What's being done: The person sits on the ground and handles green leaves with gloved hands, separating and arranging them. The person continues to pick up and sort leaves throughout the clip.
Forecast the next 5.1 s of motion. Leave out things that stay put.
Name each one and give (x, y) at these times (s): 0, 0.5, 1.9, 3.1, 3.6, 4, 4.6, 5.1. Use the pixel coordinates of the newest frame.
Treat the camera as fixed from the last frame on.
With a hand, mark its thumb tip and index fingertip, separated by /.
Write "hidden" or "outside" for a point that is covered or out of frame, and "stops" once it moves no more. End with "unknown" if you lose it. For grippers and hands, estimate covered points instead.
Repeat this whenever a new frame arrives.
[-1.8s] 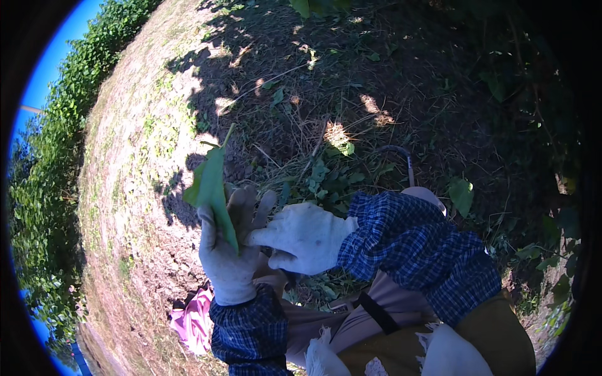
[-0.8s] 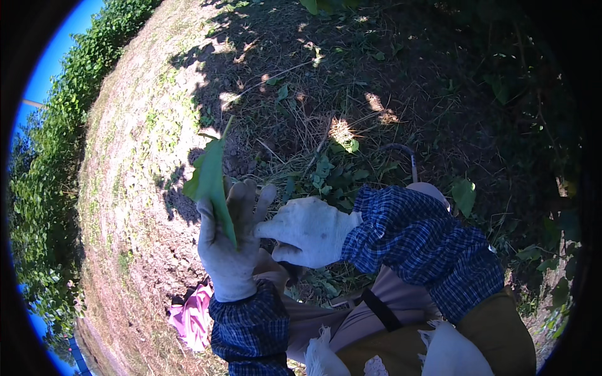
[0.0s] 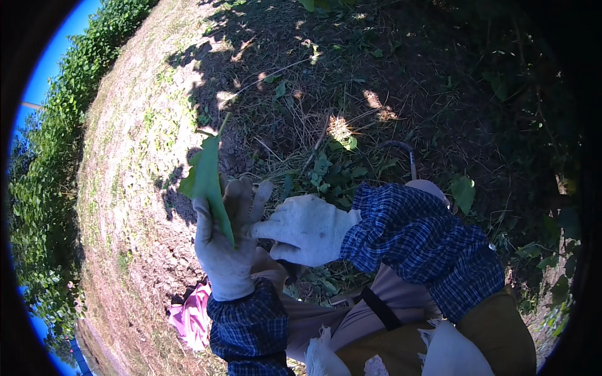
large green leaf: (206, 180) (204, 180) (204, 178) (278, 173) (281, 174) stops
left hand: (191, 207)/(218, 178) (190, 208)/(215, 178) (193, 203)/(214, 175) (261, 182)/(276, 174) (267, 180)/(278, 175) stops
right hand: (274, 255)/(261, 236) (272, 257)/(261, 238) (279, 269)/(269, 255) (301, 287)/(275, 270) (307, 296)/(278, 274) (315, 299)/(286, 283) (310, 293)/(284, 274) (301, 288)/(282, 277)

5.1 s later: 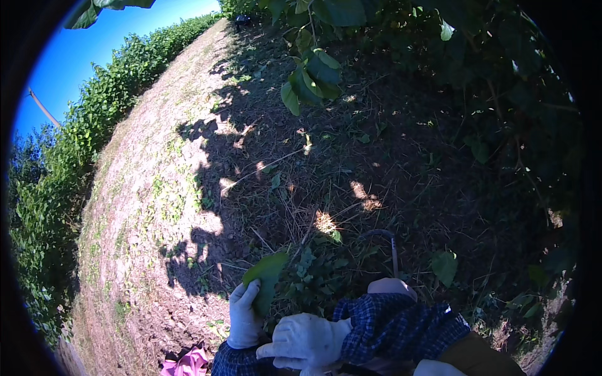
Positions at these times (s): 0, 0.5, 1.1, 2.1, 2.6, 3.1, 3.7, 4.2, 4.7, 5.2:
large green leaf: (267, 276) (266, 276) (265, 276) (264, 274) (269, 283) (269, 273) (267, 270) (265, 287) (265, 284) (262, 289)
left hand: (253, 282)/(262, 275) (254, 282)/(262, 275) (253, 282)/(262, 275) (254, 285)/(263, 279) (259, 285)/(266, 279) (259, 282)/(265, 279) (256, 277)/(257, 276) (260, 290)/(259, 286) (260, 292)/(259, 287) (255, 289)/(252, 277)
right hand: (273, 361)/(259, 352) (276, 363)/(262, 351) (276, 358)/(262, 347) (274, 301)/(265, 286) (275, 281)/(271, 259) (281, 263)/(282, 257) (283, 268)/(282, 250) (266, 282)/(265, 272) (267, 285)/(258, 264) (269, 284)/(271, 276)

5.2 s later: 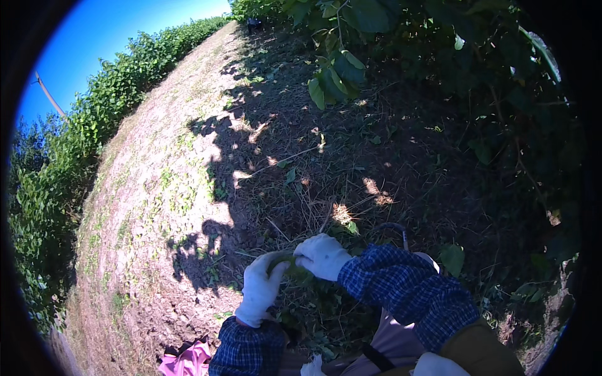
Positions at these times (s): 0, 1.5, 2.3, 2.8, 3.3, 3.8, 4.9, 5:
large green leaf: (291, 266) (285, 275) (243, 262) (280, 262) (284, 267) (257, 262) (279, 270) (278, 271)
left hand: (284, 264)/(282, 253) (278, 260)/(283, 260) (234, 246)/(238, 246) (275, 251)/(274, 250) (280, 254)/(281, 253) (260, 246)/(267, 247) (275, 258)/(277, 259) (275, 258)/(279, 260)
right hand: (297, 261)/(298, 255) (292, 270)/(294, 263) (296, 254)/(298, 248) (292, 267)/(297, 265) (290, 273)/(290, 266) (285, 280)/(294, 271) (287, 271)/(294, 264) (286, 271)/(295, 264)

